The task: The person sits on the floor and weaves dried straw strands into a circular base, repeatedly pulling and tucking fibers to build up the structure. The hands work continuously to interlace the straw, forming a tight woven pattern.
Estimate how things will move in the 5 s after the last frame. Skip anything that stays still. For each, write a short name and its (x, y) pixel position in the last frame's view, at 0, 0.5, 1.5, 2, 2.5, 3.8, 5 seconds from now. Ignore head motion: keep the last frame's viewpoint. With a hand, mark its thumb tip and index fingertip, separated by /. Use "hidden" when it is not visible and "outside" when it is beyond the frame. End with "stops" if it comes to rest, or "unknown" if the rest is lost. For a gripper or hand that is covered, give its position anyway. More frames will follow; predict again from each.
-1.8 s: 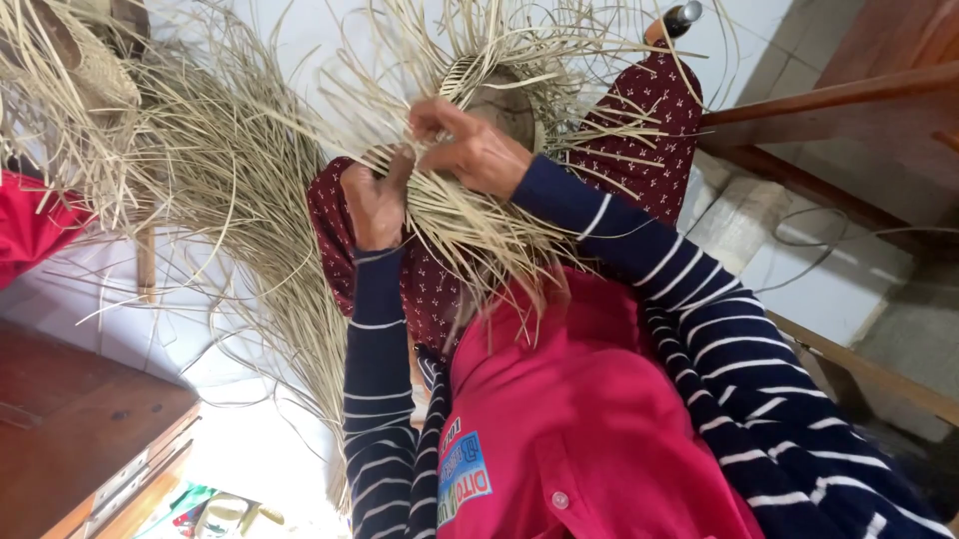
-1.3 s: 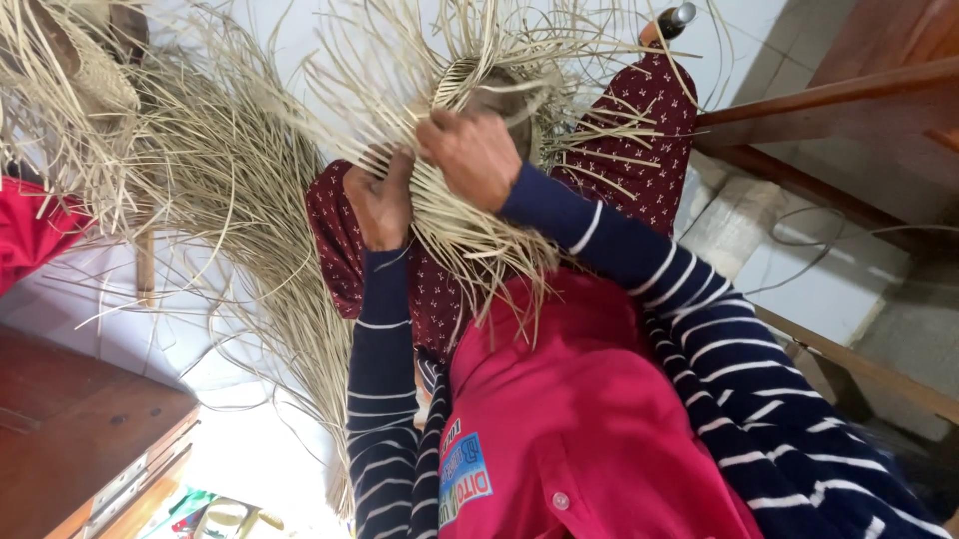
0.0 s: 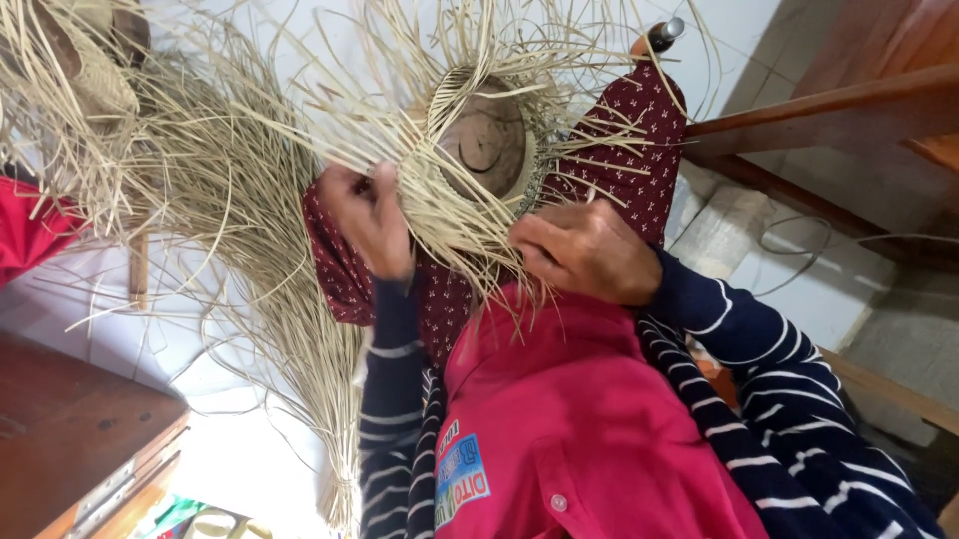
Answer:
woven straw piece on round wooden mold: (474, 147) (469, 147) (477, 151) (484, 158) (485, 158) (484, 174) (484, 174)
left hand: (385, 158)/(354, 156) (503, 228)/(500, 226) (481, 208)/(485, 219) (540, 266)/(549, 244) (522, 275)/(529, 246) (502, 138)/(493, 85) (449, 271)/(468, 267)
right hand: (516, 243)/(514, 247) (507, 203)/(508, 220) (482, 213)/(494, 216) unknown

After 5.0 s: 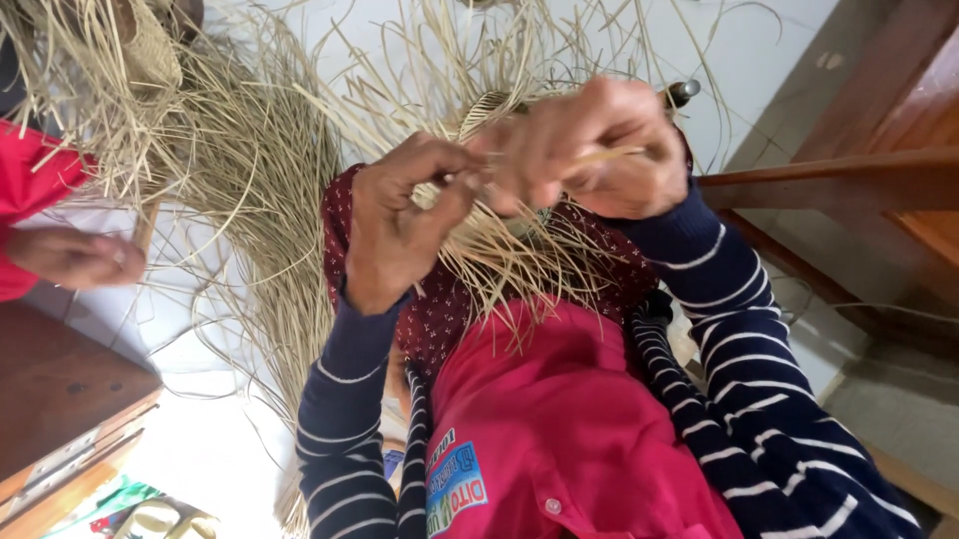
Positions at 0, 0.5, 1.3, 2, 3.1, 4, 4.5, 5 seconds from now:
woven straw piece on round wooden mold: (494, 157) (484, 167) (503, 155) (507, 150) (504, 147) (503, 145) (507, 148) (510, 142)
single straw strand: (577, 159) (405, 193) hidden hidden hidden hidden hidden hidden
left hand: (470, 177)/(483, 183) (348, 209)/(352, 193) (413, 214)/(403, 190) (348, 218)/(348, 220) (430, 176)/(423, 172) (428, 176)/(424, 169) (431, 175)/(434, 172) (432, 170)/(429, 177)
right hand: (563, 161)/(578, 170) (445, 179)/(453, 175) (428, 188)/(426, 190) (448, 177)/(458, 175) (466, 183)/(459, 173) (425, 161)/(439, 153) (447, 189)/(449, 188) (424, 143)/(425, 146)

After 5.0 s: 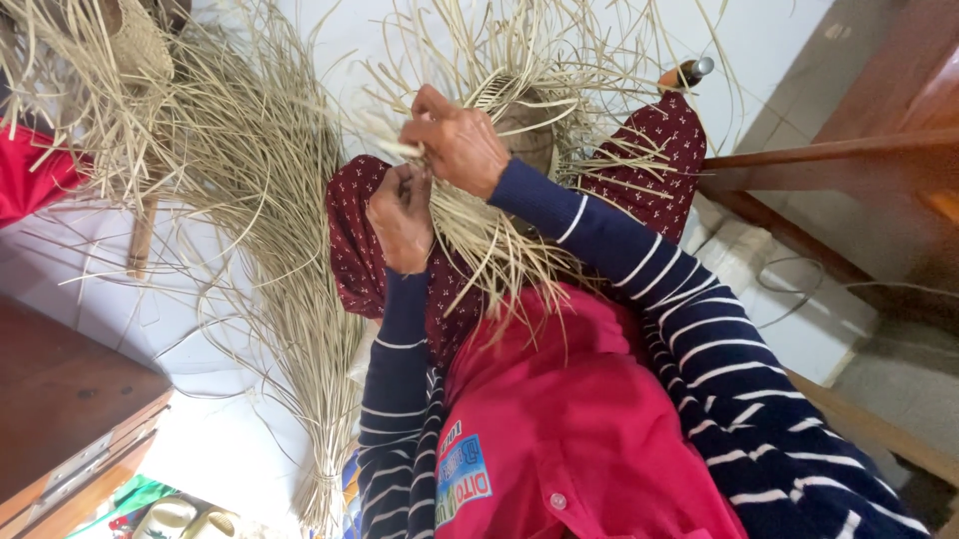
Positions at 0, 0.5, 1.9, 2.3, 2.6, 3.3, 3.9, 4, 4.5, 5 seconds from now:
woven straw piece on round wooden mold: (501, 138) (508, 141) (510, 147) (519, 109) (520, 103) (539, 129) (521, 165) (524, 167) (517, 165) (514, 169)
left hand: (421, 170)/(419, 176) (422, 170)/(419, 177) (435, 164)/(439, 150) (465, 159)/(472, 156) (470, 151)/(483, 138) (404, 206)/(406, 174) (470, 183)/(438, 175) (478, 180)/(441, 173) (465, 183)/(444, 188) (467, 174)/(442, 213)
right hand: (412, 142)/(413, 145) (427, 165)/(445, 151) (548, 131)/(555, 134) (558, 90)/(578, 58) (560, 67)/(563, 39) (630, 56)/(607, 47) (496, 264)/(481, 222) (495, 256)/(479, 221) (480, 168)/(486, 171) (464, 133)/(447, 118)

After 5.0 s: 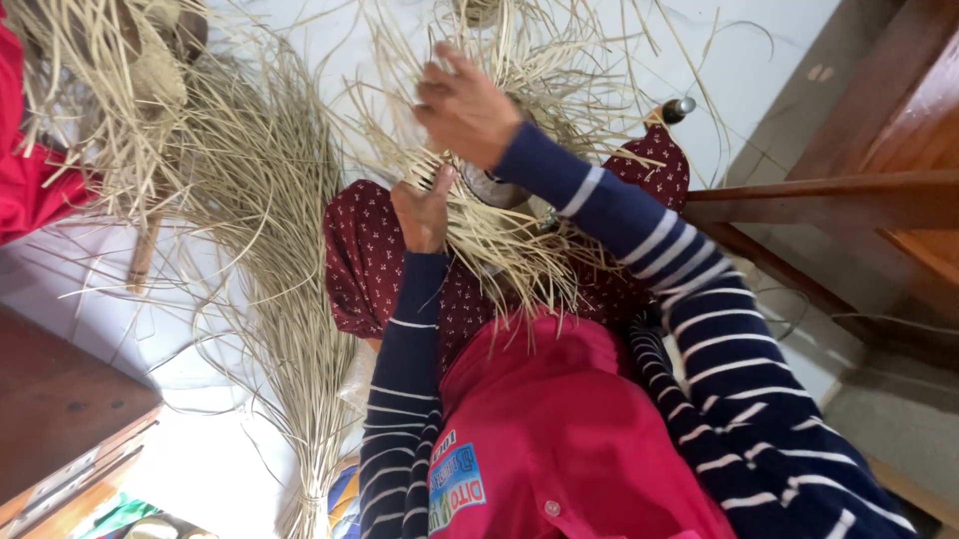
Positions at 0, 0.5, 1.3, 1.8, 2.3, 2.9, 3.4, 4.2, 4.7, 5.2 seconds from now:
woven straw piece on round wooden mold: (489, 159) (490, 156) (494, 167) (496, 159) (501, 160) (498, 166) (486, 152) (471, 150) (477, 153) (479, 155)
left hand: (449, 165)/(425, 199) (452, 166)/(431, 205) (457, 171)/(435, 200) (458, 179)/(442, 174) (422, 163)/(415, 180) (421, 184)/(406, 180) (424, 206)/(423, 207) (423, 197)/(426, 198) (430, 200)/(428, 201) (417, 202)/(414, 195)
right hand: (446, 127)/(430, 113) (472, 169)/(457, 162) (409, 111)/(387, 108) (457, 171)/(455, 166) (406, 259)/(414, 261) (411, 270)/(426, 275) (470, 193)/(448, 193) (418, 187)/(416, 182) (421, 192)/(415, 196) (419, 181)/(418, 179)

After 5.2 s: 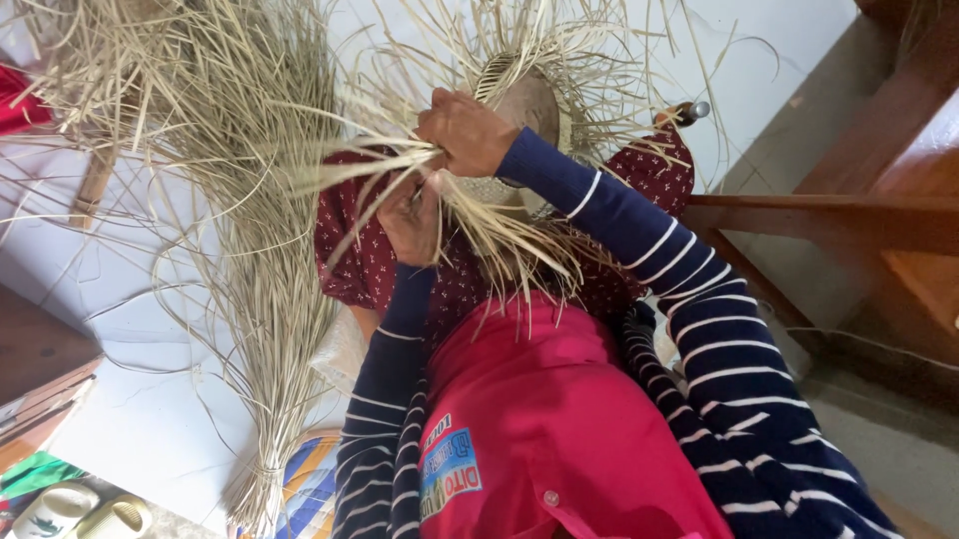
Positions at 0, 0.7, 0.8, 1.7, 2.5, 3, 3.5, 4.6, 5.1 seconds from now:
woven straw piece on round wooden mold: (506, 135) (509, 144) (509, 144) (520, 142) stops
left hand: (436, 175)/(432, 166) (443, 172)/(435, 180) (444, 170)/(434, 182) (448, 172)/(445, 173) (447, 174)/(443, 170) (445, 178)/(441, 174) (447, 190)/(437, 169) (455, 170)/(429, 157) (467, 159)/(445, 189)
right hand: (433, 153)/(432, 150) (448, 148)/(444, 146) (455, 132)/(442, 133) (417, 163)/(419, 144) (436, 166)/(444, 169) (423, 145)/(433, 145) (444, 168)/(448, 163) (427, 148)/(438, 129) (466, 155)/(471, 140)

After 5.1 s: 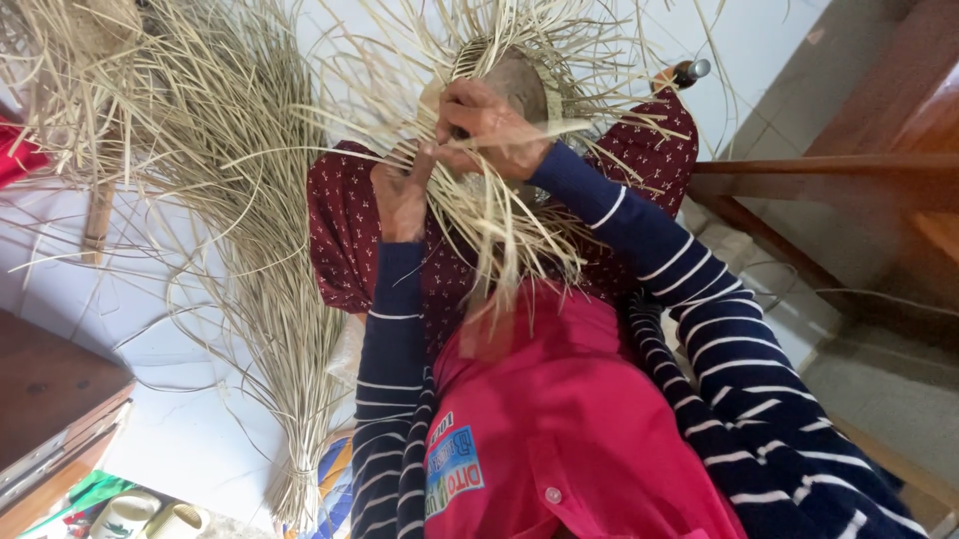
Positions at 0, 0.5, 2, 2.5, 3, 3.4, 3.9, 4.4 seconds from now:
left hand: (434, 145)/(416, 179) (431, 141)/(428, 133) (440, 146)/(435, 135) (444, 136)/(439, 129) (445, 134)/(441, 153) (444, 137)/(429, 116) (445, 139)/(414, 156) (439, 128)/(426, 158)
right hand: (431, 140)/(435, 124) (423, 120)/(425, 128) (437, 142)/(445, 129) (431, 108)/(428, 116) (454, 154)/(457, 153) (422, 97)/(435, 95) (443, 115)/(445, 107) (455, 122)/(450, 131)

